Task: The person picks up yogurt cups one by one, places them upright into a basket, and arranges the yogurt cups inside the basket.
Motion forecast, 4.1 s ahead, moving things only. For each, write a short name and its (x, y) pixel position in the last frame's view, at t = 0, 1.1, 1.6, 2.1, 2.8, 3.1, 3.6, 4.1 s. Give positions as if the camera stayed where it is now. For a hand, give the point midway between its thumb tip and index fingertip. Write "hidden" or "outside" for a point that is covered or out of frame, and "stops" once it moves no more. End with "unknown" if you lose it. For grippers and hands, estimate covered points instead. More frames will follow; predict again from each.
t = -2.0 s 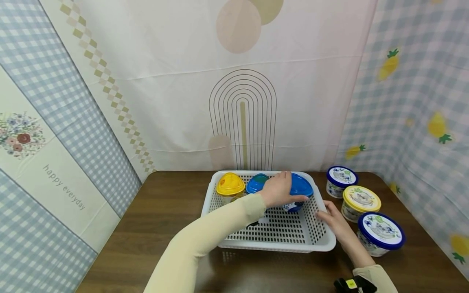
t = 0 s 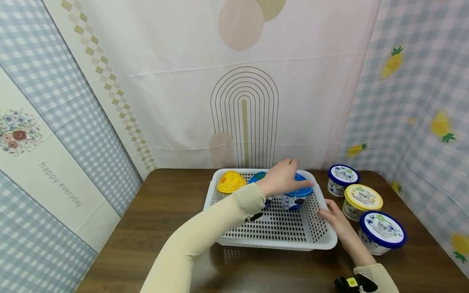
left hand: (306, 172) (247, 154) (215, 167) (209, 191) (216, 204) stops

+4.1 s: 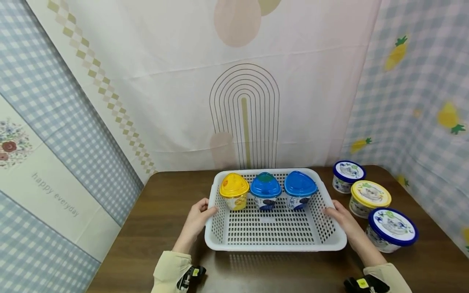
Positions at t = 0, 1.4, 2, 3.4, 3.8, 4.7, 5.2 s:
right hand: (325, 203) (327, 205) (338, 213) (398, 217) (397, 222) stops

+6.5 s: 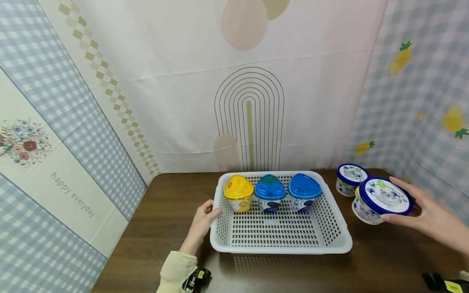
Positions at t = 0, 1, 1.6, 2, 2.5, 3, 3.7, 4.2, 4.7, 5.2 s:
yogurt cup with round navy-rimmed lid: (382, 201) (321, 175) (284, 183) (270, 192) (256, 207) (249, 215) (244, 223) stops
right hand: (389, 194) (326, 172) (286, 179) (271, 188) (256, 202) (247, 210) (243, 218) stops

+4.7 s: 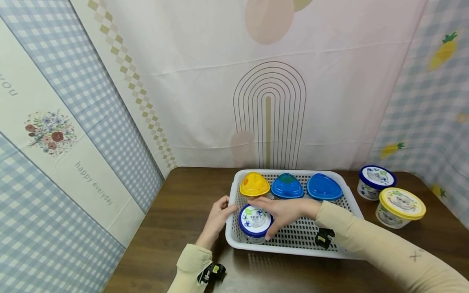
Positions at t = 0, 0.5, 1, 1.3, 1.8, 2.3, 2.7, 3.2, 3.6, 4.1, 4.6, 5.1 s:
yogurt cup with round navy-rimmed lid: (375, 182) (375, 182) (375, 182) (375, 182) (375, 182) (375, 182) (375, 182) (381, 200) (380, 198) (379, 198) (376, 196) (373, 190)
left hand: (239, 207) (239, 206) (238, 206) (238, 206) (237, 208) (232, 214) stops
right hand: (256, 217) (257, 216) (259, 212) (272, 197) (314, 161) (357, 163) (373, 177) (378, 180) (377, 182) (375, 181) (376, 180) (369, 170)

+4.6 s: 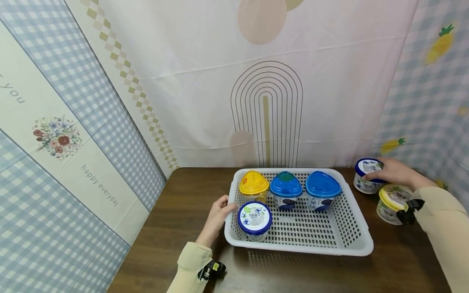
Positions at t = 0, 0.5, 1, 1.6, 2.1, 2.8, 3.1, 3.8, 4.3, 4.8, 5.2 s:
yogurt cup with round navy-rimmed lid: (370, 175) (365, 167) (355, 162) (331, 164) (315, 180) (298, 201) (295, 204) (293, 208) (293, 209) (295, 204) (295, 204)
left hand: (238, 205) (238, 205) (239, 205) (244, 200) (246, 197) (245, 197) (245, 197) (244, 198) (244, 198) (244, 199) (247, 196)
right hand: (372, 167) (365, 158) (356, 153) (327, 158) (310, 175) (293, 195) (291, 198) (291, 205) (290, 205) (291, 199) (304, 174)

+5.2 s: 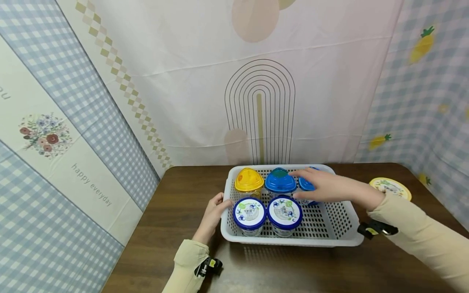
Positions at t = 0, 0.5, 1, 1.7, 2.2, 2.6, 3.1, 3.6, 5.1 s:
yogurt cup with round yellow-rimmed lid: (387, 195) (387, 195) (387, 195) (387, 195) (391, 180) (391, 180) (391, 175) (381, 153) (288, 204)
left hand: (233, 202) (236, 199) (236, 199) (235, 199) (235, 199) (235, 199) (235, 199) (235, 199) (221, 202)
right hand: (293, 184) (328, 159) (364, 155) (387, 172) (387, 179) (386, 178) (385, 174) (370, 155) (300, 196)

